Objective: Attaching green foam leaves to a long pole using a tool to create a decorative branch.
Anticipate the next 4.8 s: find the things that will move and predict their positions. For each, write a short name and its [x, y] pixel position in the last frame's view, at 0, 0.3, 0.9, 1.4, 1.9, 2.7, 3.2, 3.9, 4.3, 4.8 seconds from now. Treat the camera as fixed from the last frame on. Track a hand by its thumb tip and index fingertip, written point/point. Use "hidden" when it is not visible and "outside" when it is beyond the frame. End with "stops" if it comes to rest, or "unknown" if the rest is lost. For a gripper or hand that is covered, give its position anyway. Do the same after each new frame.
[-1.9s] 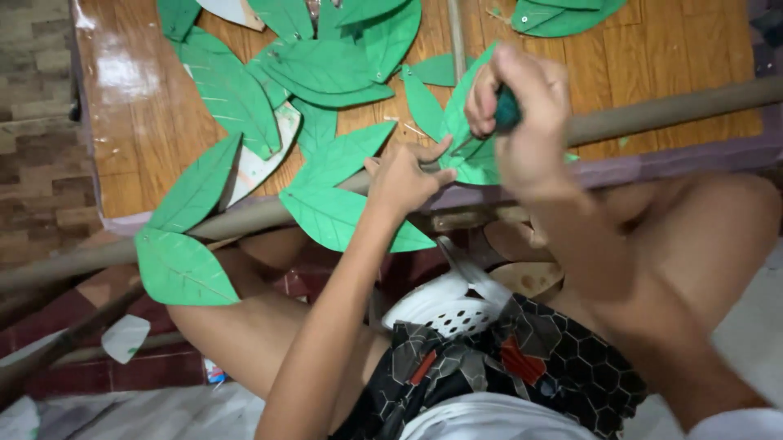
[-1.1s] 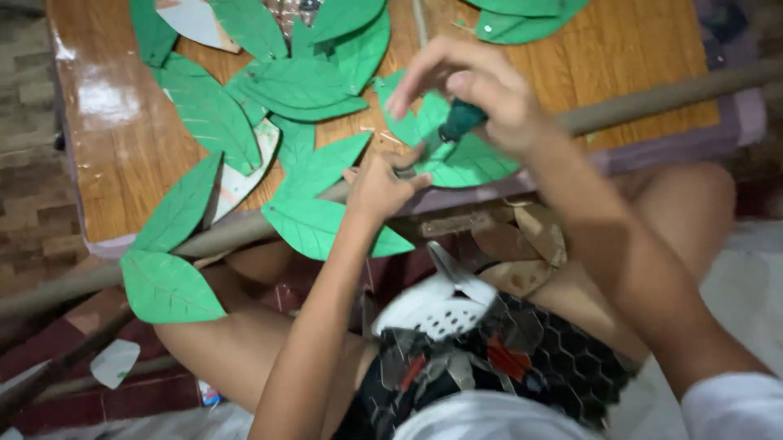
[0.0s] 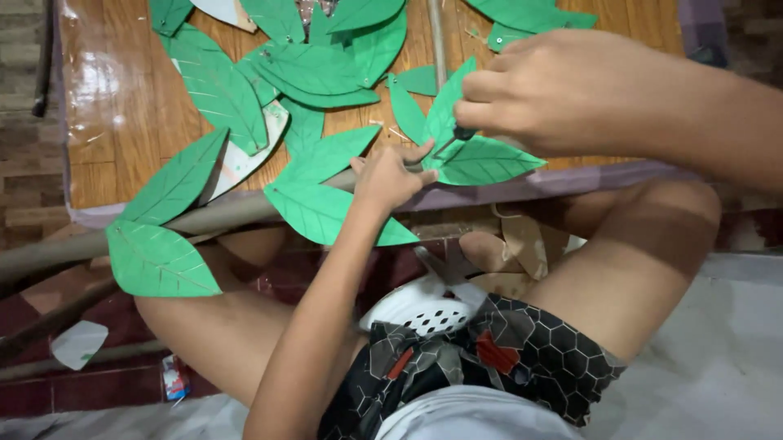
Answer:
green-handled screwdriver: [464, 132] [469, 122] [467, 137] [465, 141] [473, 126] [455, 130] [472, 115] [472, 121] [472, 125] [469, 113]
right hand: [497, 109]/[502, 120] [475, 104]/[516, 89] [489, 143]/[502, 121] [501, 122]/[495, 130] [488, 142]/[501, 92] [484, 113]/[474, 113] [508, 101]/[500, 101] [447, 148]/[481, 134] [508, 98]/[502, 105] [486, 109]/[501, 103]

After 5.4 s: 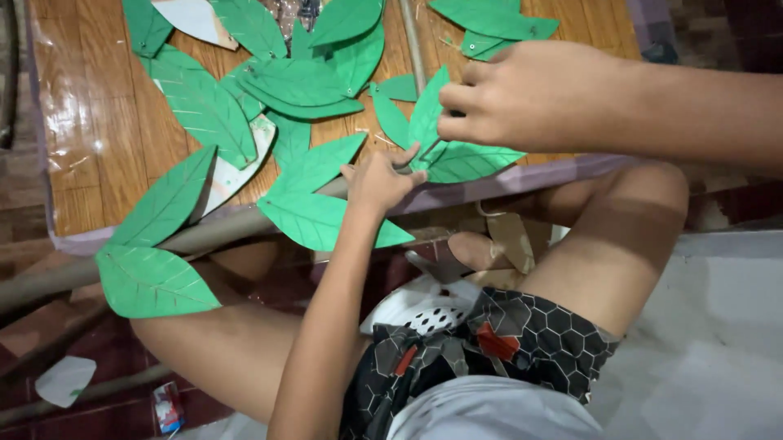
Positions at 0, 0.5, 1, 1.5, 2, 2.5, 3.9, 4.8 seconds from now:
green-handled screwdriver: [440, 138] [429, 133] [453, 118] [456, 111] [449, 120] [444, 116] hidden [457, 114]
right hand: [488, 100]/[474, 121] [457, 110]/[431, 118] [497, 96]/[474, 98] [459, 107]/[466, 96] [491, 83]/[461, 104] [434, 98]/[472, 83] [442, 119]/[456, 108] [495, 105]/[481, 101]

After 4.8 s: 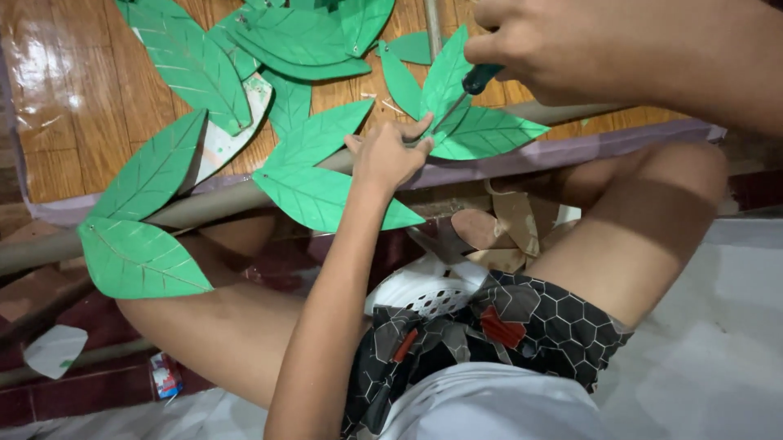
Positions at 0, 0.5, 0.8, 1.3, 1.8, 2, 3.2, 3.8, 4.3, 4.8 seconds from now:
green-handled screwdriver: [476, 81] [482, 84] [482, 89] [472, 82] [481, 56] [462, 85] [467, 76] [469, 106] [449, 66] [467, 42]
right hand: [521, 71]/[505, 67] [485, 73]/[529, 74] [513, 86]/[493, 49] [499, 65]/[487, 81] [486, 64]/[484, 25] [528, 48]/[476, 61] [495, 88]/[478, 57] [479, 123]/[516, 89] [448, 39]/[484, 70] outside/[467, 32]

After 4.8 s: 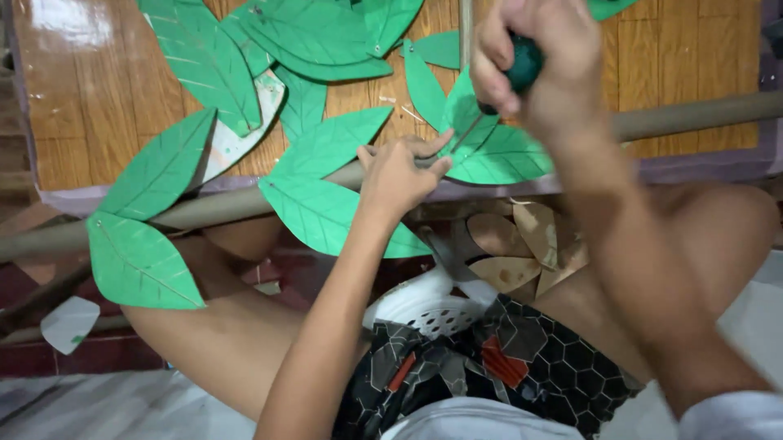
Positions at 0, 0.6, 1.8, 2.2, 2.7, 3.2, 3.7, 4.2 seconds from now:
green-handled screwdriver: [502, 90] [530, 93] [516, 113] [512, 142] [503, 103] [486, 90] [511, 116] [510, 94]
pair of green foam leaves: [480, 147] [483, 148] [473, 142] [482, 148] [482, 143] [479, 158] [479, 121] [483, 140]
left hand: [450, 162]/[455, 139] [452, 163]/[454, 137] [452, 164]/[456, 141] [452, 163]/[458, 145] [453, 167]/[460, 144] [447, 167]/[443, 154] [454, 156]/[454, 168] [453, 165]/[459, 142]
right hand: [516, 23]/[503, 77] [556, 27]/[532, 95] [540, 39]/[506, 113] [480, 126]/[524, 160] [517, 69]/[472, 114] [511, 25]/[487, 93] [481, 85]/[520, 149] [564, 47]/[508, 76]

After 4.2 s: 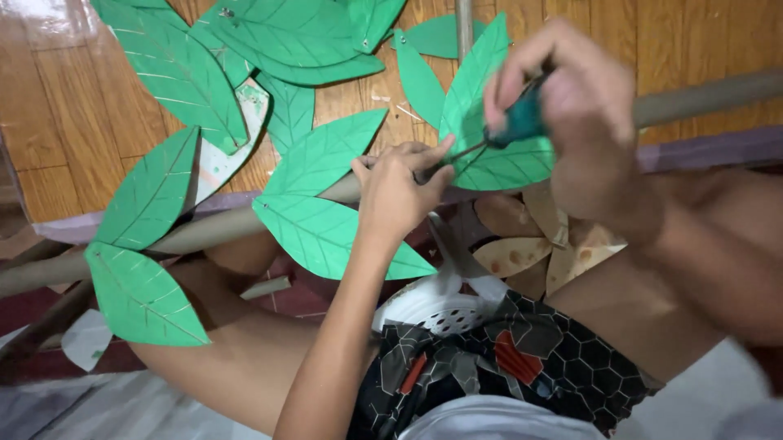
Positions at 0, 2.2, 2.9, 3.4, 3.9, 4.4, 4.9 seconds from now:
green-handled screwdriver: [507, 130] hidden hidden [734, 48] [585, 112] [563, 174] [554, 174]
left hand: [451, 171]/[456, 144] [453, 178]/[455, 152] [455, 177]/[457, 149] [452, 137]/[443, 133] [476, 88]/[451, 96] [500, 96]/[479, 94] [488, 92]/[472, 90]

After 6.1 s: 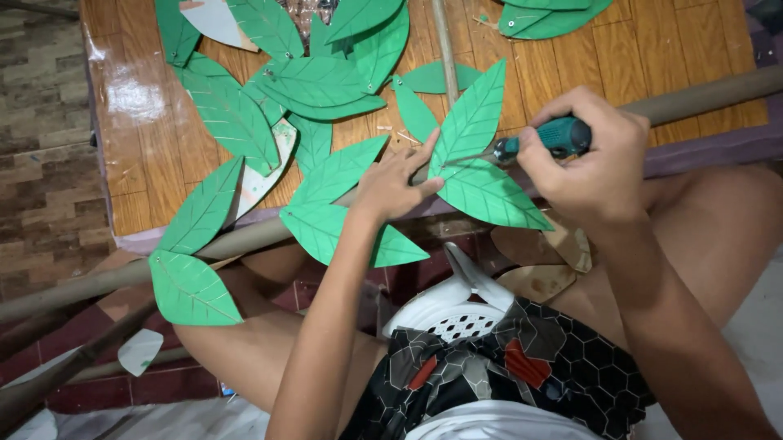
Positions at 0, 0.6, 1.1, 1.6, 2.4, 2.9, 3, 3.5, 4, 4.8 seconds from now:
green-handled screwdriver: [524, 145] [517, 146] [515, 145] [507, 142] [484, 129] [491, 138] [493, 137] [479, 145] [462, 168] [476, 167]
right hand: [523, 127]/[538, 133] [515, 129]/[532, 134] [514, 129]/[530, 133] [491, 114]/[531, 136] [534, 135]/[520, 103] [499, 133]/[549, 104] [501, 131]/[549, 95] [478, 146]/[526, 125] [517, 167]/[492, 161] [532, 171]/[518, 164]

